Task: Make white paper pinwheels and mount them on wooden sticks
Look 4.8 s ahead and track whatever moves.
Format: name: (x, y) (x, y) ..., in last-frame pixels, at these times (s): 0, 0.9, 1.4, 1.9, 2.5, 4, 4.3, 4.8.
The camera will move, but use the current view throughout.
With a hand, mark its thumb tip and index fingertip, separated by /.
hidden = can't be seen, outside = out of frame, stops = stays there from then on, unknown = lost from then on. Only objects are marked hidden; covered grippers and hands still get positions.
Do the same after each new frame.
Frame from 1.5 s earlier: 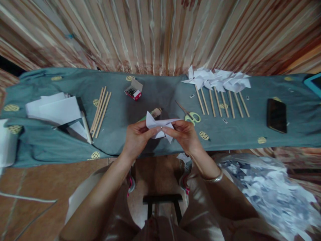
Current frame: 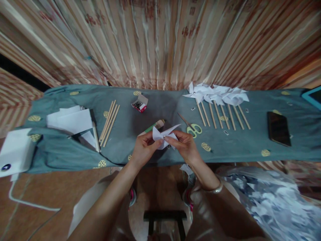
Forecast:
white paper pinwheel: (165, 137) (175, 132) (176, 153) (184, 149) (182, 153) (175, 149) stops
wooden stick: (109, 125) (110, 120) (152, 140) (172, 149) (170, 155) (171, 183) stops
left hand: (166, 140)/(165, 137) (114, 126)/(115, 123) (151, 144)/(151, 142) (170, 155)/(169, 163) (168, 157)/(168, 167) (178, 173)/(175, 169) stops
right hand: (164, 138)/(165, 139) (176, 134)/(176, 131) (178, 153)/(176, 152) (188, 150)/(184, 149) (191, 151)/(187, 148) (177, 149)/(178, 147) (178, 150)/(181, 146) (178, 149)/(181, 146)

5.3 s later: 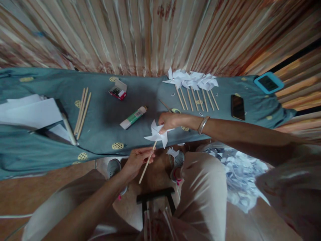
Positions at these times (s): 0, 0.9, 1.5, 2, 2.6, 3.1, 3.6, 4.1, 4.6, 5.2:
white paper pinwheel: (159, 134) (157, 133) (158, 113) (158, 106) (166, 104) (162, 101) stops
wooden stick: (148, 160) (155, 161) (154, 142) (155, 135) (160, 132) (157, 128) (157, 127) stops
left hand: (156, 151)/(156, 150) (161, 152)/(160, 150) (160, 134)/(158, 132) (161, 127)/(159, 126) (164, 129)/(161, 129) (161, 127)/(156, 127) stops
right hand: (161, 134)/(164, 131) (159, 135)/(165, 132) (170, 112)/(166, 116) (164, 119)/(161, 122) (161, 119)/(161, 120) (173, 109)/(171, 111) (167, 112)/(166, 115) (183, 103)/(180, 111) (174, 108)/(175, 111) (166, 113)/(167, 117)

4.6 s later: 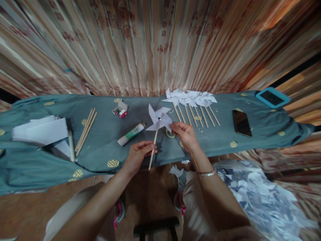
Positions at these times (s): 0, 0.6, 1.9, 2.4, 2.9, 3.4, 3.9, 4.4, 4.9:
right hand: (169, 126)/(171, 129) (160, 131)/(163, 134) (168, 127)/(170, 129) (164, 129)/(166, 131) (159, 132)/(162, 134) (160, 133)/(162, 136) (184, 125)/(183, 132) (181, 120)/(178, 123) (174, 119)/(175, 122)

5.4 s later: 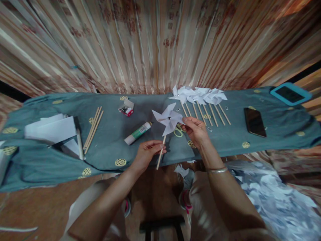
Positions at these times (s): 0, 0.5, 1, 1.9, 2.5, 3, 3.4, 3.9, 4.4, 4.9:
white paper pinwheel: (170, 118) (167, 117) (166, 117) (165, 116) (169, 116) (169, 120) (172, 124) (173, 123) (177, 123) (178, 124)
wooden stick: (164, 145) (163, 143) (162, 142) (162, 142) (164, 143) (164, 148) (165, 152) (165, 151) (167, 150) (168, 150)
left hand: (167, 145)/(164, 144) (166, 144)/(163, 143) (165, 143)/(163, 142) (165, 142)/(163, 141) (168, 144)/(164, 142) (168, 148)/(163, 146) (169, 153)/(165, 151) (169, 153)/(164, 149) (172, 151)/(166, 148) (172, 151)/(167, 148)
right hand: (182, 120)/(184, 122) (179, 122)/(180, 124) (177, 124)/(178, 126) (172, 127)/(175, 131) (170, 130)/(171, 133) (179, 133)/(175, 139) (198, 124)/(189, 129) (191, 115)/(185, 121) (190, 116)/(188, 124) (190, 119)/(188, 123)

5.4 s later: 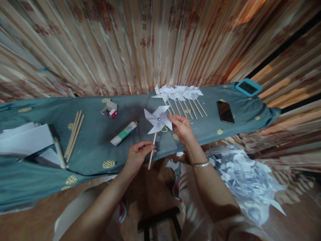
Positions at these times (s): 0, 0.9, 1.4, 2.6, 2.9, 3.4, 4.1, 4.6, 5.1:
white paper pinwheel: (159, 119) (159, 119) (159, 119) (159, 119) (160, 120) (157, 123) (146, 127) (143, 128) (140, 128)
wooden stick: (153, 145) (154, 144) (154, 144) (154, 145) (153, 145) (148, 150) (137, 176) stops
left hand: (157, 144)/(153, 144) (157, 144)/(154, 144) (158, 145)/(154, 143) (157, 145)/(154, 144) (157, 146)/(153, 144) (151, 144)/(150, 143) (147, 131)/(146, 130) (145, 130)/(145, 129) (143, 130)/(142, 129)
right hand: (168, 115)/(168, 121) (168, 116)/(168, 120) (168, 116)/(168, 121) (167, 116)/(166, 121) (162, 122)/(164, 122) (157, 125)/(159, 125) (146, 129)/(148, 129) (146, 126)/(147, 127) (144, 125)/(145, 128)

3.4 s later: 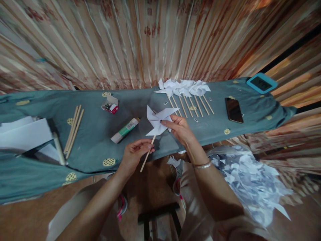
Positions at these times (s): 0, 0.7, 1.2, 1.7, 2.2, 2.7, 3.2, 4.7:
white paper pinwheel: (160, 120) (148, 125) (145, 125) (142, 126) stops
wooden stick: (150, 149) (138, 175) stops
left hand: (154, 144)/(152, 142) (149, 129)/(149, 128) (148, 128)/(147, 126) (145, 128)/(144, 127) (145, 127)/(143, 124) (143, 125)/(141, 123) (146, 127)/(143, 125) (145, 128)/(143, 126)
right hand: (160, 123)/(163, 123) (148, 127)/(150, 127) (148, 124)/(149, 125) (146, 123)/(147, 126) (145, 121)/(147, 125) unknown

